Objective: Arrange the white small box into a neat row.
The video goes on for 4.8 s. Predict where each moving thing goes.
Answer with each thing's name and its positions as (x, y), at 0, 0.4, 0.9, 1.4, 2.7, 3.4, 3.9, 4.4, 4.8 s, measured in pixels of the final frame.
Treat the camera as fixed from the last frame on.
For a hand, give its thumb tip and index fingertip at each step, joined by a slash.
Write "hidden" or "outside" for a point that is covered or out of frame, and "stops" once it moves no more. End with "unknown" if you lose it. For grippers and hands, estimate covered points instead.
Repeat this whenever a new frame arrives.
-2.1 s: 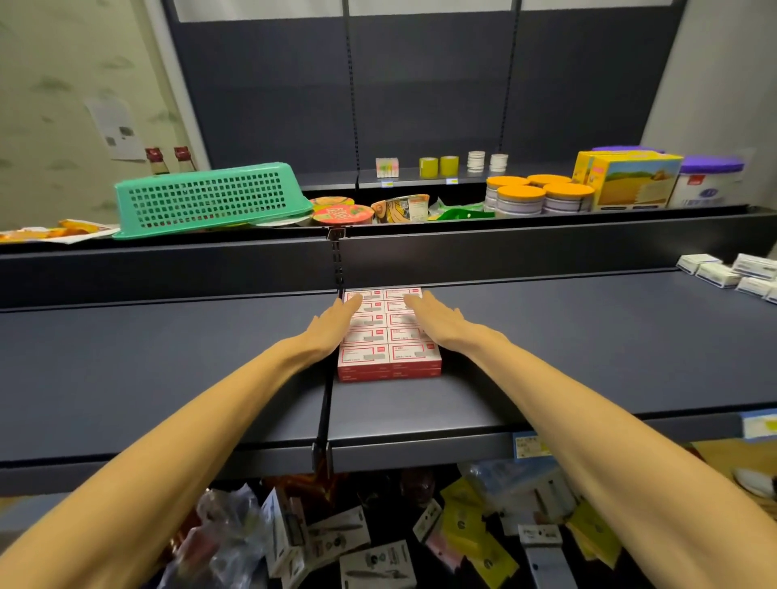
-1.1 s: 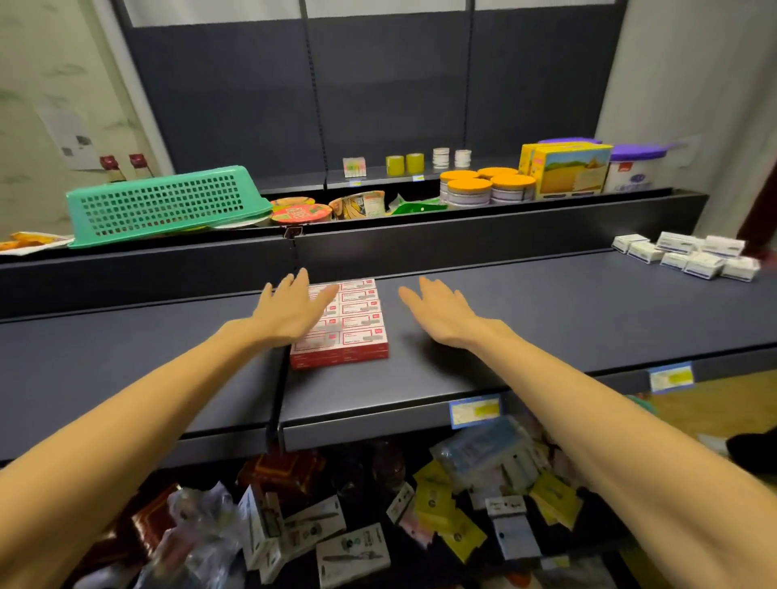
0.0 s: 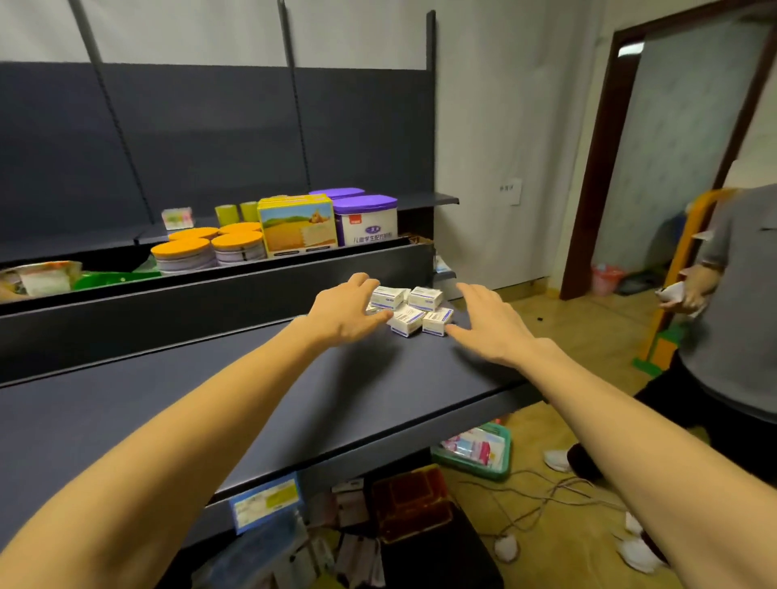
small white box with blue stripe: (386, 298) (388, 296) (382, 327) (383, 349) (394, 378) stops
small white box with blue stripe: (424, 298) (422, 296) (418, 305) (423, 346) (431, 365) stops
small white box with blue stripe: (407, 321) (407, 321) (407, 321) (407, 321) (407, 321) (406, 319) (378, 349) (385, 352) (387, 354)
small white box with blue stripe: (437, 321) (437, 321) (437, 321) (437, 321) (440, 321) (432, 330) (423, 342) (417, 346) (416, 347)
left hand: (393, 311)/(378, 281) (406, 304)/(388, 285) (407, 337)/(387, 310) (396, 365)/(392, 323) (420, 352)/(410, 344) (414, 323)/(393, 318) (383, 353)/(379, 337) (409, 377)/(389, 342) (410, 382)/(391, 343)
right hand: (444, 326)/(459, 282) (416, 306)/(422, 285) (419, 318)/(416, 292) (426, 360)/(419, 336) (435, 321)/(443, 300) (438, 322)/(432, 311) (433, 331)/(426, 324) (426, 351)/(417, 330) (424, 352)/(412, 334)

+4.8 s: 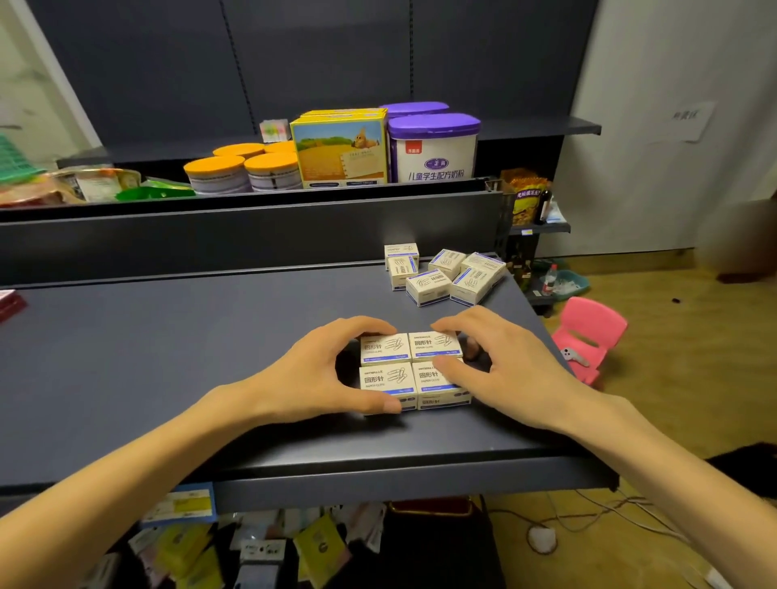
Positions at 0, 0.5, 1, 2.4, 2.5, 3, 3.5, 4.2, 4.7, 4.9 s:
small white box with blue stripe: (427, 287) (427, 287) (430, 283) (370, 310) (376, 317) (377, 324) (383, 332) stops
small white box with blue stripe: (470, 285) (470, 285) (468, 285) (432, 304) (431, 308) (426, 319) (427, 328) stops
small white box with blue stripe: (447, 262) (447, 262) (447, 262) (447, 262) (447, 262) (447, 262) (447, 262) (447, 262) (446, 267) (441, 284)
left hand: (395, 402)/(396, 334) (391, 378)/(399, 326) (430, 296)/(425, 273) (380, 306)/(357, 302) (384, 297)/(347, 308) (385, 310)/(381, 312) (387, 320)/(388, 322) (419, 272)/(417, 249) (448, 282)/(450, 250) (432, 299)/(452, 264)
right hand: (437, 358)/(431, 325) (443, 341)/(442, 316) (456, 299)/(468, 269) (444, 310)/(434, 279) (444, 312)/(432, 283) (438, 313)/(423, 298) (443, 322)/(423, 312) (456, 274)/(479, 232) (490, 288)/(495, 251) (489, 299)/(495, 258)

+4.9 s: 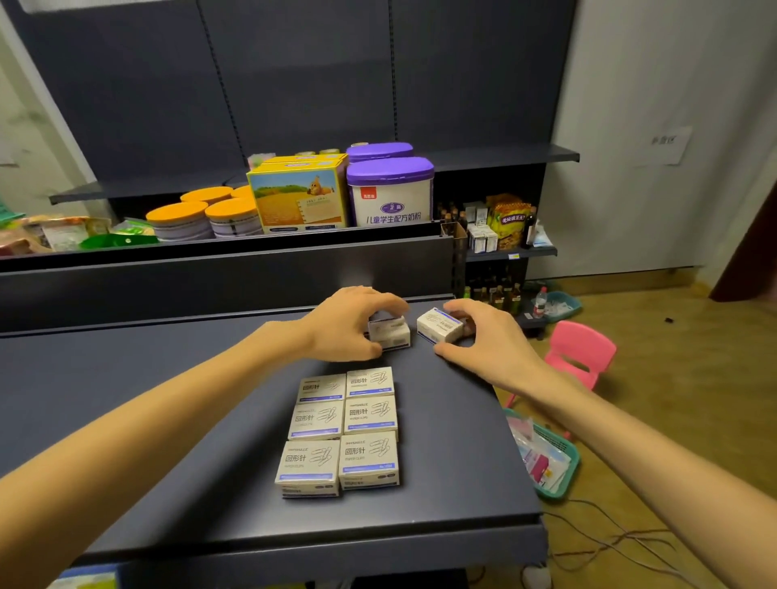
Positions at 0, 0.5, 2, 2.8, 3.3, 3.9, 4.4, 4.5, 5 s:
small white box with blue stripe: (390, 332) (347, 352) (331, 363) (326, 364) (326, 364) (326, 364) (322, 366) (325, 363) (314, 368)
small white box with blue stripe: (439, 325) (412, 332) (358, 360) (370, 358) (370, 358) (370, 358) (366, 358) (365, 358) (352, 363)
small white box with blue stripe: (351, 317) (350, 320) (350, 320) (350, 320) (348, 321) (330, 336) (329, 342) (322, 341) (314, 346)
small white box with blue stripe: (356, 296) (356, 296) (356, 296) (356, 296) (361, 300) (366, 332) (361, 338) (360, 338) (342, 346)
left hand: (379, 348)/(402, 311) (336, 352)/(365, 334) (326, 490)/(335, 352) (344, 338)/(338, 321) (347, 328)/(344, 307) (323, 332)/(337, 320) (326, 338)/(328, 314) (331, 355)/(319, 313) (331, 504)/(311, 361)
right hand: (436, 347)/(444, 304) (414, 342)/(411, 301) (359, 476)/(353, 359) (387, 312)/(379, 286) (374, 304)/(367, 291) (380, 335)/(375, 319) (363, 349)/(366, 328) (361, 361)/(370, 318) (358, 498)/(364, 347)

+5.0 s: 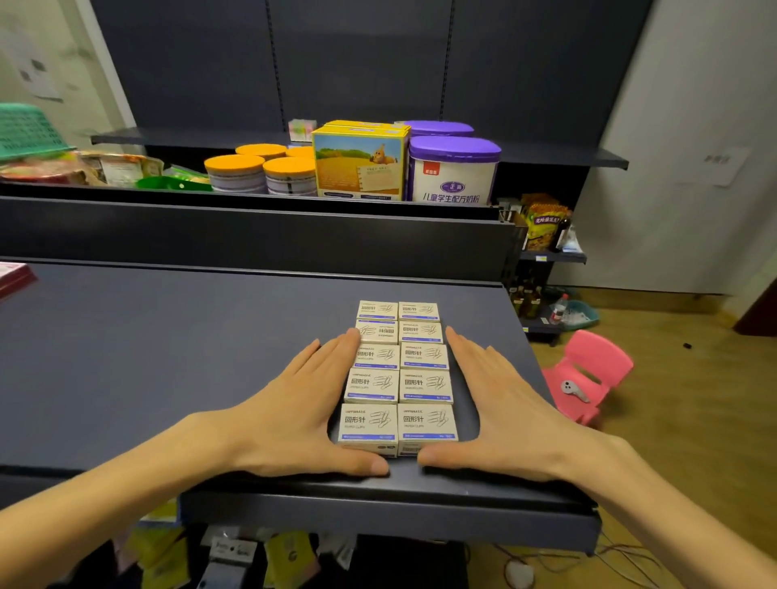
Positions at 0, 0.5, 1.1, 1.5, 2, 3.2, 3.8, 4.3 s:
small white box with blue stripe: (368, 429) (367, 421) (368, 419) (365, 425) (370, 402) stops
small white box with blue stripe: (427, 427) (425, 420) (425, 423) (425, 423) (425, 407) stops
small white box with blue stripe: (371, 385) (371, 379) (374, 378) (372, 382) (377, 367) (373, 361) stops
small white box with blue stripe: (425, 385) (425, 381) (423, 382) (423, 382) (422, 370) (422, 363) stops
small white box with blue stripe: (424, 356) (423, 353) (418, 355) (418, 355) (415, 345) (415, 336) stops
small white box with blue stripe: (420, 332) (419, 331) (412, 330) (412, 330) (415, 324) (411, 315) stops
small white box with blue stripe: (419, 312) (417, 313) (410, 311) (410, 311) (417, 307) (409, 299) stops
left hand: (387, 464)/(372, 325) (380, 471)/(373, 322) (399, 352)/(390, 309) (390, 414)/(378, 309) (389, 436)/(379, 322) (361, 294)/(361, 307) (374, 302)/(356, 283) (374, 334)/(371, 324)
right hand: (417, 462)/(434, 317) (416, 458)/(433, 324) (406, 328)/(410, 295) (415, 369)/(420, 305) (413, 400)/(421, 330) (425, 283)/(422, 301) (409, 299)/(413, 281) (414, 314)/(415, 286)

